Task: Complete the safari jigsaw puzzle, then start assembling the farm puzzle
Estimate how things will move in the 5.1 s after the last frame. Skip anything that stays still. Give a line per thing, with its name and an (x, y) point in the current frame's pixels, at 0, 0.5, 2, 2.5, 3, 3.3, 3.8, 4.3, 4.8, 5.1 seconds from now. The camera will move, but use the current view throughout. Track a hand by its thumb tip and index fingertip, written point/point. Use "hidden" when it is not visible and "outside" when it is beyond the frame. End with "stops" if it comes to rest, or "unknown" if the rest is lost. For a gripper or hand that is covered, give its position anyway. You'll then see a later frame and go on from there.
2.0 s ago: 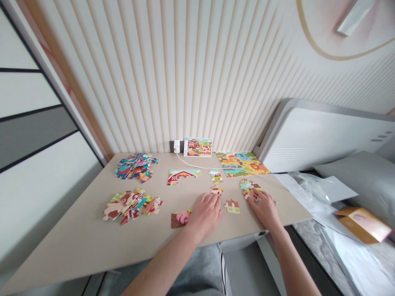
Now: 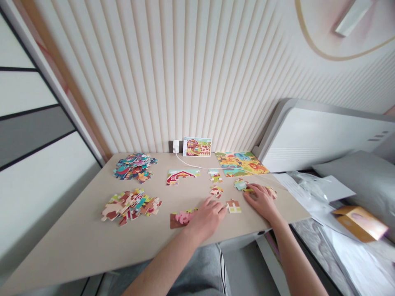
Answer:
white fence middle puzzle piece: hidden hidden hidden hidden (252, 186) (225, 203) (225, 206) (225, 208) (221, 209) (221, 210)
left hand: (223, 215)/(228, 213) (223, 216)/(228, 213) (223, 215)/(228, 212) (222, 215)/(228, 212) (221, 214)/(225, 212) (214, 208)/(222, 200) (226, 220)/(224, 213) (225, 218)/(223, 208) (224, 218)/(224, 201) (221, 216)/(223, 204)
right hand: (247, 194)/(247, 185) (263, 190)/(265, 185) (236, 190)/(237, 183) (238, 191)/(238, 183) (252, 189)/(251, 185) (229, 209)/(225, 204) (234, 212)/(232, 201) stops

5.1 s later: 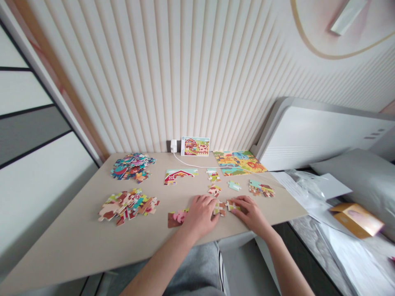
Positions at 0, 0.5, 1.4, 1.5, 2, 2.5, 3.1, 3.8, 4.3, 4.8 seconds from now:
fence and grass puzzle piece: hidden hidden hidden hidden hidden hidden hidden (255, 190) (252, 195) (225, 200)
pink pig puzzle section: (178, 218) (178, 218) (178, 218) (178, 218) (178, 218) (178, 218) (178, 218) (178, 218) (184, 217) (190, 216)
left hand: (219, 215)/(221, 203) (221, 217)/(219, 204) (222, 218)/(216, 206) (224, 220)/(217, 205) (218, 213)/(217, 207) (217, 213)/(218, 206) (219, 216)/(222, 208) (219, 217)/(222, 209) (203, 213)/(206, 207) (188, 220)/(195, 215)
right hand: (234, 210)/(231, 201) (232, 213)/(228, 205) (232, 212)/(229, 204) (232, 212)/(229, 202) (232, 214)/(228, 202) (233, 212)/(226, 209) (238, 209)/(230, 203) (258, 191)/(255, 189) (252, 200)/(251, 195) (225, 207)/(225, 192)

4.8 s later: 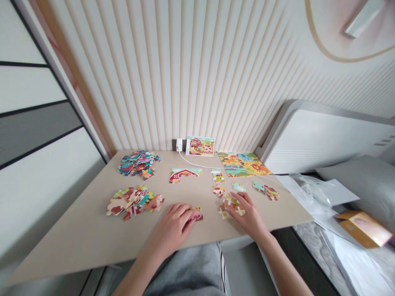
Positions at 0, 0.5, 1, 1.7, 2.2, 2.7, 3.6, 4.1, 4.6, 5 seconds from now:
fence and grass puzzle piece: (230, 201) (219, 208) (220, 208) (210, 219) (212, 216) (212, 215) (211, 214) stops
pink pig puzzle section: (194, 215) (194, 215) (193, 216) (183, 217) stops
left hand: (193, 219)/(200, 214) (193, 220)/(199, 214) (192, 220)/(196, 212) (180, 219)/(184, 211) (211, 242)/(215, 227) (211, 241)/(215, 224) (180, 239)/(182, 221) (175, 239)/(183, 221) stops
right hand: (229, 208)/(230, 193) (223, 214)/(219, 199) (222, 215)/(218, 199) (216, 211)/(219, 216) (232, 219)/(227, 207) (230, 221)/(224, 217) (235, 219)/(229, 211) stops

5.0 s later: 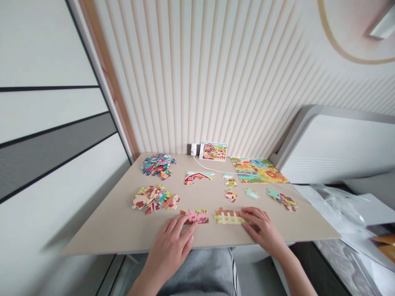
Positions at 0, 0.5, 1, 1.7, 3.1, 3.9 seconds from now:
left hand: (189, 236)/(198, 224) (190, 236)/(198, 223) (178, 224)/(185, 211) (168, 208)/(167, 198) (174, 225)/(181, 225) (175, 226)/(181, 224)
right hand: (245, 224)/(240, 215) (253, 221)/(246, 214) (251, 216)/(248, 211) stops

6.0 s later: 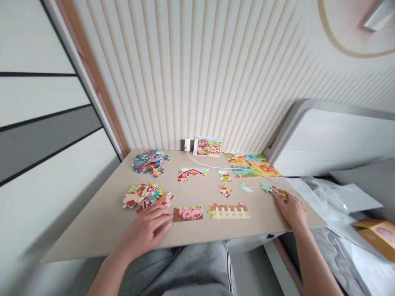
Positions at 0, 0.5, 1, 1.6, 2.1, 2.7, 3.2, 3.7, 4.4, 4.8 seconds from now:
brown and green puzzle piece: (280, 194) (285, 197) (251, 201) (237, 208) (231, 208) (203, 212) stops
right hand: (276, 195)/(283, 192) (285, 201)/(292, 197) (262, 207)/(259, 191) (236, 214)/(238, 201) (234, 216)/(229, 202) (212, 221)/(200, 219) (218, 219)/(211, 208) (220, 219)/(213, 209) (217, 218)/(210, 214) (218, 219)/(210, 215)

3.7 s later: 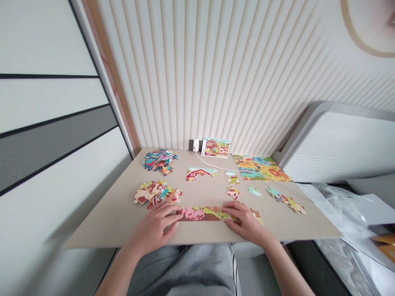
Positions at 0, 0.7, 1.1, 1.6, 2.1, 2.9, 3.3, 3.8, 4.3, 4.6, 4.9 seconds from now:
white fence corner puzzle piece: (257, 216) (257, 216) (257, 216) hidden hidden hidden (249, 214) (252, 214) stops
right hand: (228, 220)/(221, 210) (225, 220)/(218, 215) (226, 220)/(218, 216) (237, 220)/(229, 215) (240, 218)/(233, 207) (236, 220)/(228, 215) (253, 223)/(245, 214) (254, 214)/(247, 207) (235, 187)/(231, 180) (237, 187)/(233, 180) (239, 189)/(235, 185)

